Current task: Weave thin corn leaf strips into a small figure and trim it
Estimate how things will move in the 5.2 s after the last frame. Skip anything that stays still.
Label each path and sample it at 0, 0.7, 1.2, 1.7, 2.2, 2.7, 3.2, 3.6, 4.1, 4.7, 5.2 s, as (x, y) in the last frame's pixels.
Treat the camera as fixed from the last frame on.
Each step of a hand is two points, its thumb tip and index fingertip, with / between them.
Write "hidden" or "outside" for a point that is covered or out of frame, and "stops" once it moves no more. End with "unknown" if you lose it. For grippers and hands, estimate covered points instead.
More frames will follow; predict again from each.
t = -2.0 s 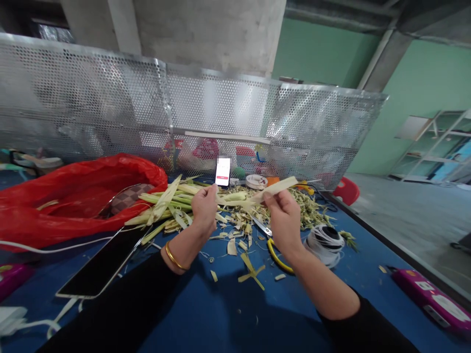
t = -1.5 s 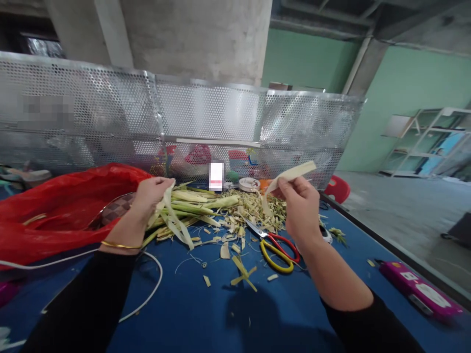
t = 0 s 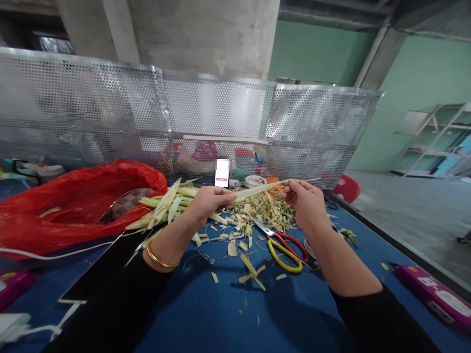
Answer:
pale corn leaf strip: (259, 188) (231, 217) (226, 232) (224, 235) (228, 234) (230, 228) (226, 233) (226, 231) (227, 229) (230, 225) (230, 231)
left hand: (239, 196)/(235, 198) (235, 236)/(233, 238) (237, 249)/(237, 251) (236, 249)/(235, 250) (238, 249)/(238, 251) (241, 252)/(241, 250) (238, 249)/(234, 252) (238, 248)/(234, 252) (238, 251)/(238, 251) (245, 256)/(238, 249) (244, 255)/(240, 251)
right hand: (288, 179)/(286, 184) (226, 246)/(222, 247) (237, 261)/(230, 264) (237, 254)/(237, 259) (241, 249)/(243, 241) (240, 250)/(244, 240) (241, 249)/(241, 241) (241, 251)/(237, 255) (240, 247)/(241, 256) (246, 249)/(245, 246) (244, 247)/(251, 249)

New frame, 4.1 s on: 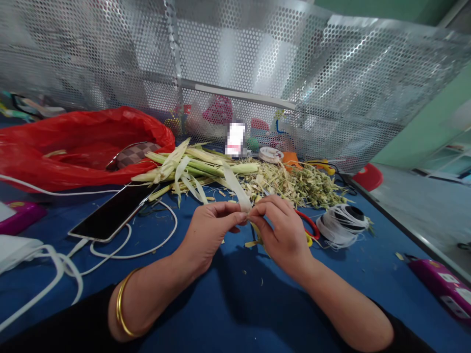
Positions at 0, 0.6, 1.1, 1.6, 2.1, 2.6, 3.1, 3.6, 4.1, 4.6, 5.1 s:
left hand: (249, 215)/(248, 215) (258, 221)/(249, 213) (256, 220)/(252, 216) (249, 215)/(244, 216) (249, 217)/(245, 216) (249, 216)/(248, 219) (253, 216)/(253, 225) (248, 209)/(250, 221) (249, 212)/(247, 217) (247, 214)/(247, 217) (250, 214)/(249, 225)
right hand: (252, 212)/(252, 220) (257, 215)/(258, 211) (256, 213)/(264, 216) (258, 216)/(243, 210) (258, 216)/(246, 217) (256, 213)/(252, 216) (255, 214)/(259, 220) (258, 215)/(249, 215) (256, 213)/(251, 218) (254, 216)/(249, 219) (257, 214)/(256, 218)

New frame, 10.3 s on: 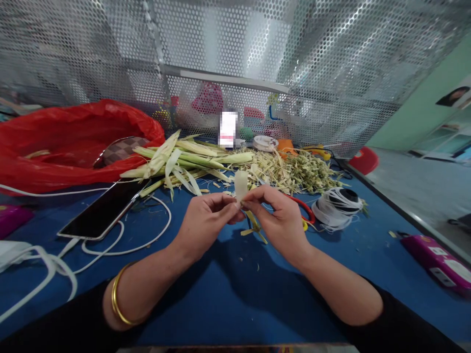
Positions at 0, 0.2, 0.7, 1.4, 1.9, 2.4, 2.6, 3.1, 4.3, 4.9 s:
pale corn leaf strip: (241, 185) (239, 187) (237, 189) (243, 186) (236, 192) (241, 194) (244, 194) (245, 192) (253, 195) (238, 193)
left hand: (244, 204)/(243, 211) (240, 202)/(240, 209) (240, 202)/(239, 208) (242, 206)/(242, 213) (239, 202)/(238, 208) (240, 205)/(240, 211) (241, 207)/(244, 209) (243, 201)/(241, 208) (243, 207)/(242, 208) (240, 204)/(236, 205)

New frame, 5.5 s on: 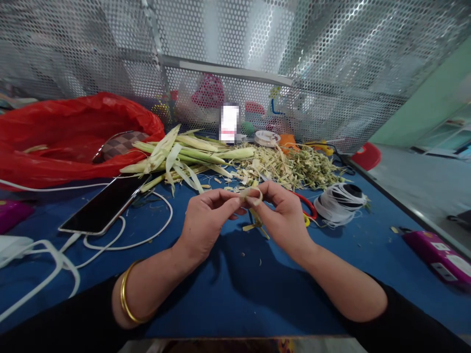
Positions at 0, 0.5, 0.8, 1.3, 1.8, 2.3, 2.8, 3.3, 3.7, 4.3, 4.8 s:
pale corn leaf strip: (249, 193) (239, 189) (239, 188) (248, 193) (246, 198) (249, 199) (240, 207) (252, 202) (254, 197) stops
right hand: (250, 198)/(250, 203) (249, 200)/(243, 202) (251, 200)/(242, 203) (249, 200)/(249, 203) (245, 198)/(244, 201) (246, 196)/(246, 200) (248, 201)/(240, 204) (251, 197)/(244, 202) (250, 196)/(246, 202) stops

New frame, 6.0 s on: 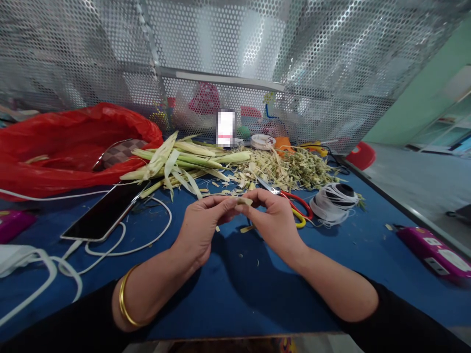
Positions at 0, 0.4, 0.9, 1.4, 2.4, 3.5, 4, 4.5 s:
pale corn leaf strip: (244, 201) (242, 204) (232, 191) (233, 169) (240, 181) (232, 168) (248, 177) (258, 188)
scissors with red and yellow handles: (290, 203) (290, 203) (282, 200) (285, 197) (281, 210) (283, 218) (289, 241) (289, 241)
left hand: (240, 197)/(239, 201) (241, 199)/(238, 200) (227, 192)/(228, 193) (227, 174)/(229, 174) (243, 181)/(242, 180) (235, 166)/(231, 166) (247, 178)/(247, 175) (261, 187)/(260, 184)
right hand: (240, 205)/(241, 206) (243, 202)/(241, 207) (296, 212)/(288, 198) (290, 207)/(285, 186) (279, 217)/(270, 196) (287, 223)/(286, 204) (308, 206)/(303, 210) (305, 197)/(298, 199)

